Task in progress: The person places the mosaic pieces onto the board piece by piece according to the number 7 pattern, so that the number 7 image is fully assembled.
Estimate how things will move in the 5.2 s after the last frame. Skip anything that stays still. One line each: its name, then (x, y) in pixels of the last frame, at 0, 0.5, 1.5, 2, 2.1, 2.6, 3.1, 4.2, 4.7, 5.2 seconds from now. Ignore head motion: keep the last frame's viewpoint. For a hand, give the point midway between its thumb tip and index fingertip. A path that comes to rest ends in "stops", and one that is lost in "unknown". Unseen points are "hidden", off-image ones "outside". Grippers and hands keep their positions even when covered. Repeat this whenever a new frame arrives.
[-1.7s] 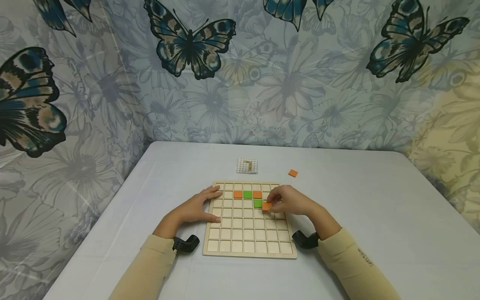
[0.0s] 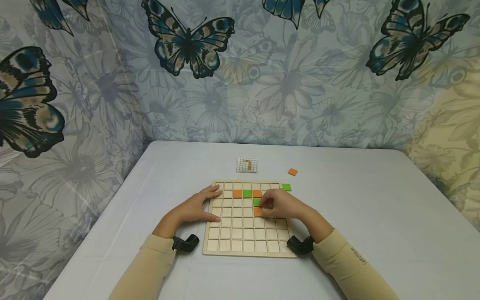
green square tile: (287, 187) (286, 187) (286, 187) (287, 187) (287, 188) (287, 189) (286, 189) (263, 207) (260, 216) (259, 221)
right hand: (268, 212) (276, 200) (293, 187) (294, 188) (294, 188) (296, 190) (295, 190) (271, 210) (267, 219) (266, 223)

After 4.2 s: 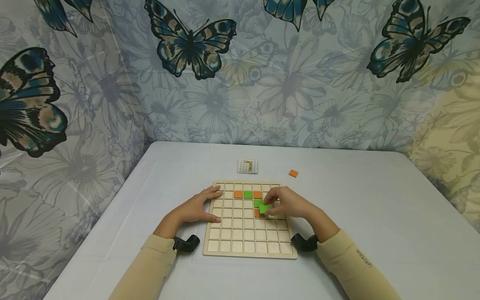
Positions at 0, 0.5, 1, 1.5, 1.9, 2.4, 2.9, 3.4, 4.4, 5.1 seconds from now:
green square tile: (264, 208) (260, 217) (260, 222) stops
orange square tile: (293, 173) (293, 173) (293, 173) (293, 173) (293, 173) (293, 173) (293, 173) (293, 173) (293, 173) (283, 179)
right hand: (271, 211) (268, 220) (267, 224) (267, 225) (267, 225) (276, 200) (290, 169) (300, 171) (303, 175) (292, 181)

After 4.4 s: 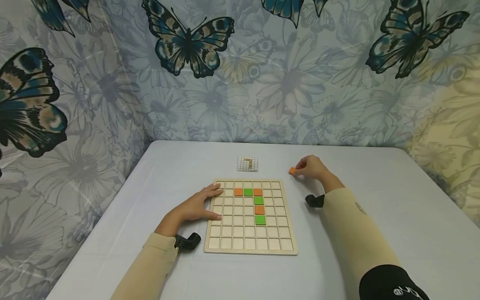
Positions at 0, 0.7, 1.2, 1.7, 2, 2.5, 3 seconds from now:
orange square tile: (293, 171) (282, 176) (277, 191) (270, 207) (267, 213) (262, 226) (261, 230)
right hand: (302, 172) (291, 178) (284, 193) (279, 210) (275, 218) (270, 230) (270, 233)

